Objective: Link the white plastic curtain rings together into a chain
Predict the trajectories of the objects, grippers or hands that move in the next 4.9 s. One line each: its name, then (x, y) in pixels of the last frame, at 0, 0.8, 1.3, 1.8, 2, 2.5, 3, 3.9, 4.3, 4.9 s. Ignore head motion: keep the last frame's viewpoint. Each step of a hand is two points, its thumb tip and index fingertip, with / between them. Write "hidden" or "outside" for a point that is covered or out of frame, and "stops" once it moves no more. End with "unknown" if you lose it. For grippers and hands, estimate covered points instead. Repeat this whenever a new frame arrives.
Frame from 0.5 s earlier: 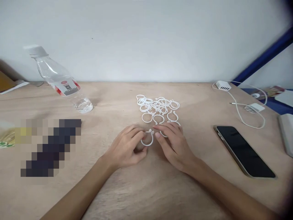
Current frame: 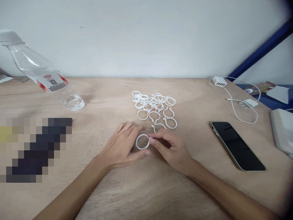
white plastic curtain ring: (159, 129) (159, 129) (158, 130) (151, 141) (150, 138) (143, 140) (140, 144) (141, 145) (138, 147) (135, 149)
white plastic curtain ring: (155, 116) (155, 116) (155, 116) (155, 116) (155, 116) (155, 116) (155, 116) (155, 116) (154, 118) (142, 137)
left hand: (149, 150)/(145, 134) (144, 141)/(135, 149) (143, 143)/(136, 149) (148, 145)/(148, 133) (150, 146)/(146, 136) (149, 145)/(139, 141) (148, 148)/(139, 143) (143, 145)/(136, 152) (149, 155)/(152, 137) (148, 147)/(145, 124)
right hand: (151, 140)/(146, 138) (148, 142)/(146, 146) (155, 136)/(156, 137) (153, 137)/(154, 137) (156, 136)/(157, 129) (150, 141)/(149, 135) (149, 141)/(146, 138) (148, 136)/(146, 142) (155, 129)/(151, 123) (150, 134)/(144, 131)

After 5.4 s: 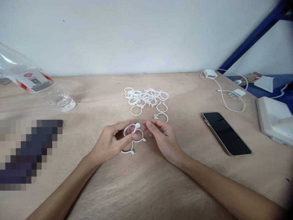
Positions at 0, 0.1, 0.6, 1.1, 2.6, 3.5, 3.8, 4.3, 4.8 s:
white plastic curtain ring: (162, 118) (162, 118) (162, 118) (162, 123) (139, 131) (138, 134) (137, 139) (139, 147) (139, 147)
white plastic curtain ring: (136, 111) (136, 111) (136, 111) (136, 111) (136, 111) (136, 111) (139, 111) (133, 122) (137, 126)
left hand: (137, 135)/(138, 125) (136, 133)/(139, 124) (139, 137)/(141, 133) (141, 141)/(142, 127) (140, 134)/(143, 140) (141, 136)/(141, 143) (143, 149)/(142, 135) (126, 124)/(130, 123) (131, 131)/(135, 131)
right hand: (146, 122)/(142, 126) (145, 122)/(140, 124) (142, 126)/(139, 128) (156, 123)/(156, 124) (142, 130)/(136, 134) (144, 120)/(140, 124) (140, 116)/(138, 115) (140, 131)/(134, 135) (142, 119)/(141, 122)

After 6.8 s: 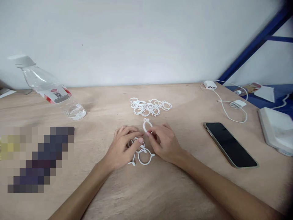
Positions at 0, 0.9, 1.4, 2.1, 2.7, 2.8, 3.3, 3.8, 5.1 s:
white plastic curtain ring: (148, 126) (138, 130) (142, 136) (136, 147) hidden hidden hidden hidden hidden
white plastic curtain ring: hidden hidden hidden (157, 115) (145, 129) (144, 132) (141, 134) (139, 133) hidden
white plastic curtain ring: hidden hidden hidden hidden (157, 117) (157, 117) (157, 117) (157, 117) (138, 133)
left hand: (142, 138)/(145, 137) (139, 133)/(142, 135) (144, 139)/(146, 140) (144, 151)/(149, 142) (139, 135)/(142, 129) (140, 136)/(143, 130) (140, 135)/(145, 131) (139, 136)/(144, 134) (137, 133)/(142, 129)
right hand: (149, 133)/(147, 134) (154, 122)/(149, 124) (144, 128)/(142, 133) (155, 119)/(155, 119) (148, 126)/(146, 127) (144, 131)/(142, 131) (142, 132)/(142, 136) (145, 126)/(143, 131) (143, 130)/(136, 129)

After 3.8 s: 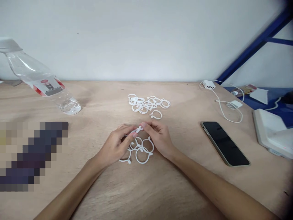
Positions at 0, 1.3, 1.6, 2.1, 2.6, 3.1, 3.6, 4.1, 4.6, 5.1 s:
white plastic curtain ring: (156, 114) (136, 130) (131, 131) (133, 131) (134, 136) hidden hidden hidden hidden hidden
white plastic curtain ring: hidden hidden hidden hidden (155, 110) (152, 114) (149, 116) (155, 113) (159, 109) (130, 124)
left hand: (137, 133)/(142, 131) (134, 130)/(140, 126) (135, 131)/(138, 129) (136, 132)/(137, 135) (139, 138)/(141, 130) (135, 132)/(138, 125) (135, 131)/(137, 126) (136, 132)/(139, 123) (136, 131)/(139, 123) (130, 127)/(138, 128)
right hand: (143, 123)/(141, 128) (141, 127)/(134, 126) (141, 126)/(135, 124) (137, 126)/(135, 129) (151, 111)/(149, 104) (154, 113)/(152, 114) (156, 117)/(153, 113) (157, 113)/(156, 115) (161, 109)/(162, 111) (135, 135)/(129, 136)

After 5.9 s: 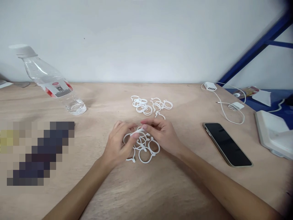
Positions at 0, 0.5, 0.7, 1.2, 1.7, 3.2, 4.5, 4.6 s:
white plastic curtain ring: (160, 118) (160, 118) (160, 118) (160, 118) (147, 126) (137, 136) (142, 148) (141, 172)
left hand: (138, 132)/(139, 128) (135, 130)/(134, 139) (138, 131)/(133, 141) (142, 136)/(139, 139) (138, 130)/(142, 129) (138, 136)/(138, 141) (147, 146)/(147, 132) (145, 142)/(146, 132)
right hand: (142, 126)/(139, 123) (145, 121)/(142, 122) (141, 126)/(137, 130) (161, 116)/(162, 113) (147, 123)/(147, 122) (140, 133)/(139, 130) (155, 115)/(155, 112) (157, 115)/(156, 116)

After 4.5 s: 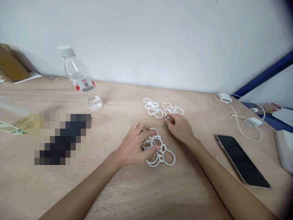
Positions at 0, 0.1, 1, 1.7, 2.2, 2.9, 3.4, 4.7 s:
white plastic curtain ring: (152, 150) (150, 172) stops
white plastic curtain ring: (169, 113) (170, 113) (146, 137) (150, 137) (149, 142) hidden hidden hidden
white plastic curtain ring: hidden hidden hidden (176, 121) (170, 120) (151, 129) (151, 133) (151, 141)
white plastic curtain ring: hidden hidden hidden hidden hidden (168, 115) (168, 115) (179, 114)
left hand: (158, 148)/(159, 134) (157, 144)/(158, 134) (151, 138)/(151, 137) (150, 138)/(146, 143) (147, 144)/(158, 134) (147, 128)/(152, 137) (152, 134)/(149, 142) (155, 139)/(157, 132)
right hand: (166, 119)/(166, 116) (167, 120)/(166, 120) (157, 130)/(152, 129) (157, 127)/(156, 132) (169, 123)/(169, 126) (151, 128)/(147, 130) (151, 127)/(149, 133) (183, 113)/(179, 115)

